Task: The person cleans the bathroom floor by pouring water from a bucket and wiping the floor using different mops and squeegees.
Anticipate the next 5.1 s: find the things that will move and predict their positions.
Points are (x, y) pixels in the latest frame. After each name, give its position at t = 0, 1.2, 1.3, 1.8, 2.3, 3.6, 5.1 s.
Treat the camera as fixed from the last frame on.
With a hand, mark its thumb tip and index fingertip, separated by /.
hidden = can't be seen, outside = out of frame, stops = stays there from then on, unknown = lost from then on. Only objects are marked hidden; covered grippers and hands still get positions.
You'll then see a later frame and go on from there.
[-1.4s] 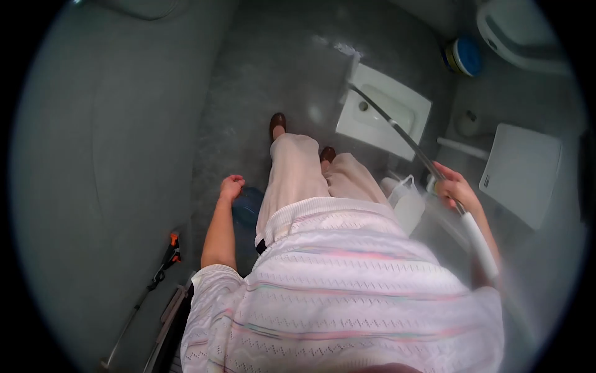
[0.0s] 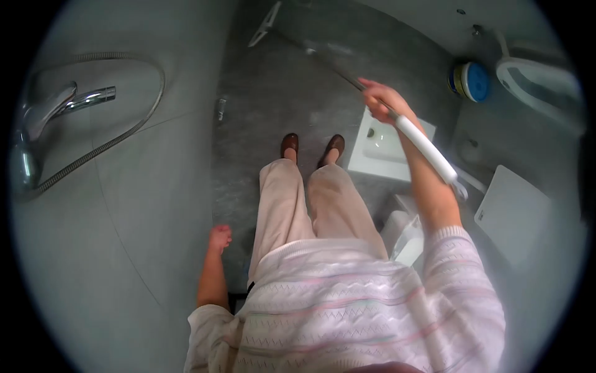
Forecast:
white-handled floor squeegee: (349, 79) (324, 165) (362, 179) (442, 163) (285, 28) (413, 115) (432, 19)
left hand: (230, 230)/(230, 227) (223, 205)/(223, 203) (235, 208)/(234, 205) (284, 206)/(280, 205) (222, 150)/(223, 151) (278, 97)/(274, 98) (302, 11)/(299, 15)
right hand: (370, 91)/(372, 88) (340, 185)/(334, 171) (382, 201)/(376, 187) (461, 194)/(453, 177) (282, 26)/(276, 26) (430, 140)/(418, 129) (448, 33)/(439, 31)

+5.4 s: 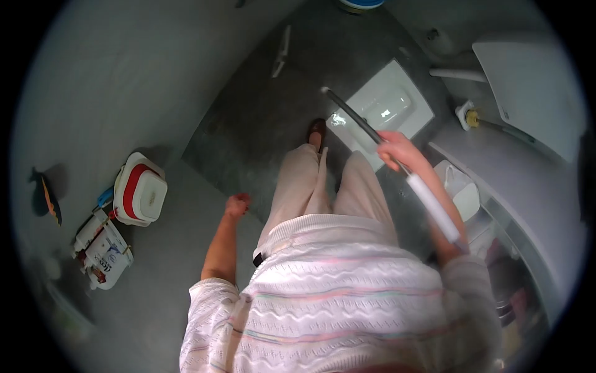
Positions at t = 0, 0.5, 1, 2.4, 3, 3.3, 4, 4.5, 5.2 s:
white-handled floor squeegee: (359, 120) (435, 211) (382, 215) (455, 220) (437, 232) (432, 251) (435, 202) (403, 222) (436, 232)
left hand: (247, 200)/(249, 197) (283, 208)/(282, 205) (298, 235)/(296, 231) (302, 203)/(300, 201) (320, 187)/(316, 185) (389, 195)/(391, 187) (447, 250)/(451, 243) (416, 252)/(420, 245) (439, 269)/(443, 263)
right hand: (381, 150)/(373, 145) (441, 242)/(437, 231) (390, 230)/(386, 225) (451, 245)/(458, 228) (430, 272)/(437, 253) (423, 277)/(423, 271) (416, 177)/(417, 179) (394, 206)/(393, 210) (427, 214)/(425, 217)

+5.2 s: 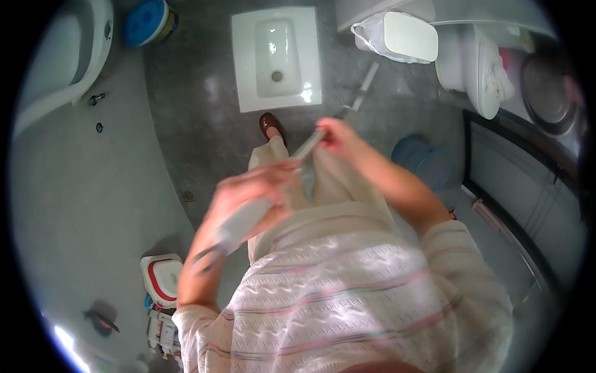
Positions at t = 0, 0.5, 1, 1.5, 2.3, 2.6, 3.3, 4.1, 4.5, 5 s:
white-handled floor squeegee: (310, 143) (376, 145) (359, 115) (403, 130) (440, 152) (372, 184) (508, 200) (522, 197) (525, 212) (517, 227)
left hand: (294, 214)/(284, 201) (402, 225)/(389, 223) (382, 181)/(362, 184) (422, 234)/(396, 224) (461, 199)/(457, 193) (428, 276)/(407, 278) (531, 237)/(532, 223) (534, 118)/(534, 115) (545, 134)/(544, 132) (537, 161)/(536, 160)
right hand: (322, 120)/(324, 126) (345, 126)/(348, 131) (335, 97)/(331, 100) (364, 122)/(363, 129) (416, 138)/(414, 139) (318, 162)/(316, 166) (482, 173)/(485, 166) (523, 194)/(521, 193) (527, 212)/(524, 211) (520, 230)/(518, 229)

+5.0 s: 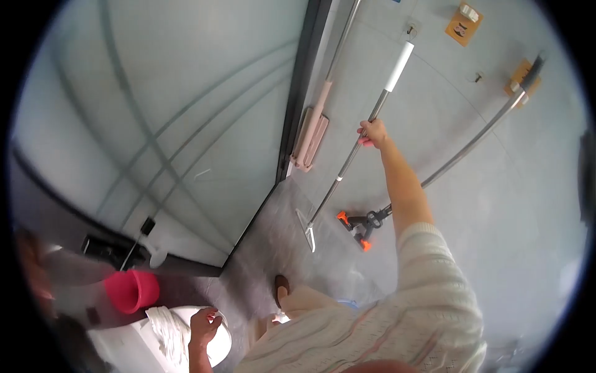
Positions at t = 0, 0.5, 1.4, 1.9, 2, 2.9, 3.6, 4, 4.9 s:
white-handled floor squeegee: (361, 142) (369, 119) (315, 178) stops
orange and black sponge mop: (456, 159) (456, 159) (409, 204) (387, 275) (391, 302) (425, 295) (454, 354) (437, 334) (444, 333)
left hand: (220, 319)/(216, 311) (209, 274)/(207, 269) (214, 255)/(216, 250) (267, 292)/(268, 288) (284, 306)/(286, 302) (408, 288)/(410, 280) (465, 357)/(463, 357) (451, 337)/(448, 337) (436, 331)/(435, 329)
right hand: (362, 124)/(362, 129) (368, 106)/(369, 110) (377, 199)/(381, 195) (395, 280)/(391, 275) (404, 315)/(403, 308) (472, 313)/(466, 309) outside (484, 356)/(486, 356) (475, 352)/(472, 350)

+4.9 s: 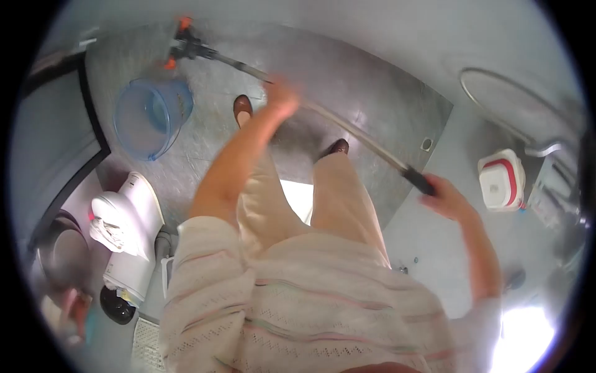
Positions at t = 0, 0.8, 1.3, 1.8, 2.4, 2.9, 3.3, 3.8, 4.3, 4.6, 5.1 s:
orange and black sponge mop: (303, 101) (460, 226) (453, 319) (79, 173) (133, 158) (116, 149) (258, 140) (183, 118) (115, 154) (131, 172) (143, 149)
left hand: (291, 94)/(292, 87) (457, 242)/(460, 238) (418, 268)/(435, 252) unknown
right hand: (423, 199)/(418, 185) (467, 343)/(475, 327) unknown

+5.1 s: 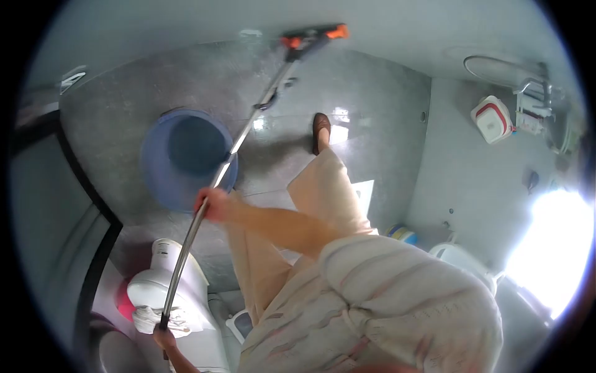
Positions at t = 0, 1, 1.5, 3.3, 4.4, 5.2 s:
orange and black sponge mop: (214, 186) (352, 114) hidden (210, 263) (258, 197) (185, 248)
left hand: (164, 325)/(163, 324) (217, 244)/(208, 237) unknown
right hand: (202, 190)/(203, 195) (369, 90)/(370, 96) unknown

